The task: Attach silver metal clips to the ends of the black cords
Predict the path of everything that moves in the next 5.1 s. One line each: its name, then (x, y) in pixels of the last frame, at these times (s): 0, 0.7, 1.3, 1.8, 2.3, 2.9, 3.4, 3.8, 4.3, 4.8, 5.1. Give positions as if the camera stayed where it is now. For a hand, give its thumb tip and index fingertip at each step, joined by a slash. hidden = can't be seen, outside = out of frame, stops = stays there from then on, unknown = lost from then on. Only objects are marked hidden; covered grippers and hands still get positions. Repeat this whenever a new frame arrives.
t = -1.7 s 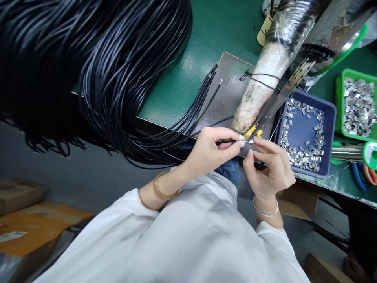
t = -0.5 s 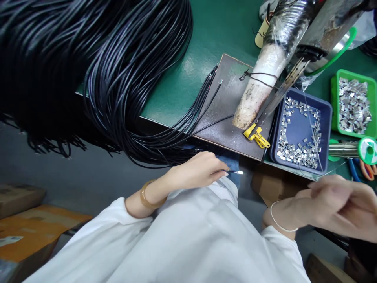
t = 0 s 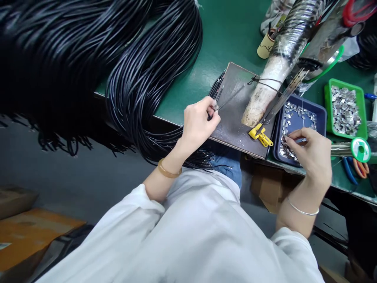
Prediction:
black cord: (231, 97) (239, 150) (240, 145) (242, 148) (238, 143) (238, 140) (237, 138) (238, 137) (238, 137) (237, 138) (237, 145)
silver metal clip: hidden hidden (261, 142) (257, 146) (258, 145) (256, 143) (255, 138) (256, 138) (255, 139) (254, 139) (254, 149)
thin silver solder wire: (303, 115) (311, 112) hidden hidden hidden hidden hidden hidden hidden hidden hidden
left hand: (215, 113)/(218, 111) (248, 155)/(254, 152) (253, 150)/(249, 150) (258, 150)/(250, 155) (254, 146)/(252, 148) (256, 143)/(252, 146) (252, 139)/(254, 141) (253, 138)/(254, 141) (254, 140)/(254, 141) (252, 140)/(254, 143) (252, 151)/(250, 153)
right hand: (286, 139)/(288, 140) (292, 140)/(294, 142) (264, 147)/(264, 147) (258, 150)/(258, 148) (264, 152)/(266, 151) (256, 149)/(259, 151) (256, 145)/(258, 145) (256, 145)/(258, 144) (256, 145)/(258, 145) (256, 147)/(259, 147) (258, 146)/(261, 146)

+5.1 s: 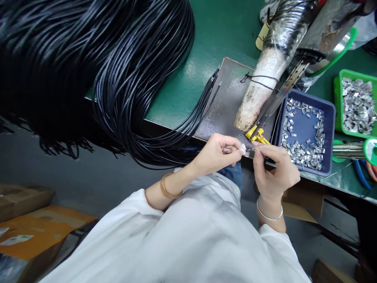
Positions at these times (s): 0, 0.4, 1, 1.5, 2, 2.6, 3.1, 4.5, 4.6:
black cord: (231, 149) (227, 151) (230, 146) (229, 147) (229, 155) (230, 147) (231, 144) (230, 172) (230, 172)
silver metal clip: (249, 153) (248, 151) (252, 141) (252, 144) (250, 150) (254, 147) (252, 141) (245, 181) (245, 181)
thin silver solder wire: hidden hidden hidden hidden (272, 126) (278, 126) (277, 126) (309, 123) (308, 122)
left hand: (247, 156)/(245, 157) (244, 155)/(249, 155) (245, 147)/(247, 145) (245, 148)/(249, 148) (244, 159)/(250, 153) (249, 149)/(249, 149) (249, 145)/(246, 147) (231, 175)/(236, 164) (228, 172)/(233, 157)
right hand: (254, 150)/(256, 151) (254, 147)/(257, 148) (252, 145)/(253, 146) (264, 154)/(268, 155) (252, 153)/(252, 155) (252, 152)/(255, 154) (252, 148)/(254, 150) (318, 156)/(328, 148) (318, 156)/(328, 148)

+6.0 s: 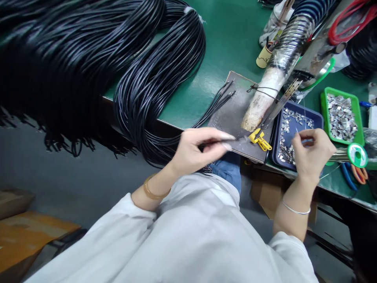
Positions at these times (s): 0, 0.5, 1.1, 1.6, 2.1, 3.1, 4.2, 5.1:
black cord: (227, 141) (239, 149) (241, 152) (236, 150) (236, 151) (236, 144) stops
silver metal clip: hidden (261, 148) (254, 152) (254, 150) (253, 151) (254, 146) (253, 142) (253, 143)
left hand: (227, 149)/(231, 144) (252, 153)/(248, 154) (258, 160)/(249, 162) (251, 153)/(251, 155) (252, 153)/(246, 157) (253, 147)/(252, 150) (252, 143)/(252, 145) (251, 144)/(251, 147)
right hand: (296, 136)/(298, 138) (262, 153)/(264, 152) (255, 156)/(255, 154) (257, 153)/(258, 149) (258, 154)/(259, 149) (257, 154)/(261, 156) (255, 150)/(258, 152) (254, 150)/(257, 151)

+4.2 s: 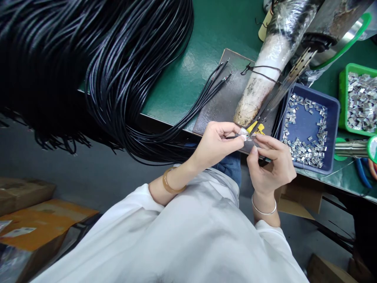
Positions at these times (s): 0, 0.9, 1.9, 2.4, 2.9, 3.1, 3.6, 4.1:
black cord: (231, 137) (230, 139) (231, 140) (229, 140) (230, 148) (230, 149) (230, 147) (231, 140)
silver metal clip: (250, 138) (249, 139) (249, 136) (248, 136) (249, 146) (246, 145) (251, 141) (251, 138)
left hand: (247, 139)/(248, 141) (247, 141)/(247, 143) (247, 139)/(246, 142) (246, 139)/(242, 144) (244, 151)/(245, 154) (245, 150)/(246, 151) (245, 150)/(249, 146) (252, 142)/(248, 141)
right hand: (251, 147)/(254, 150) (251, 147)/(254, 149) (252, 144)/(252, 144) (248, 147)/(250, 149) (257, 153)/(261, 148) (245, 151)/(246, 149) (267, 150)/(270, 147) (253, 145)/(255, 147)

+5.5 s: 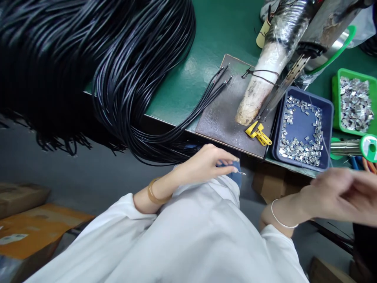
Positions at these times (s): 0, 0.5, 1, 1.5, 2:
thin silver solder wire: (320, 134) (301, 103) (300, 106) stops
small bunch of black cords: (201, 105) (202, 112) (199, 116) (199, 116) (204, 116)
left hand: (236, 167)/(239, 163) (194, 120)/(197, 111) (189, 122)/(184, 102) (230, 182)/(242, 183) (213, 123)/(214, 116)
right hand: (319, 156)/(315, 150) (288, 135)/(290, 136) stops

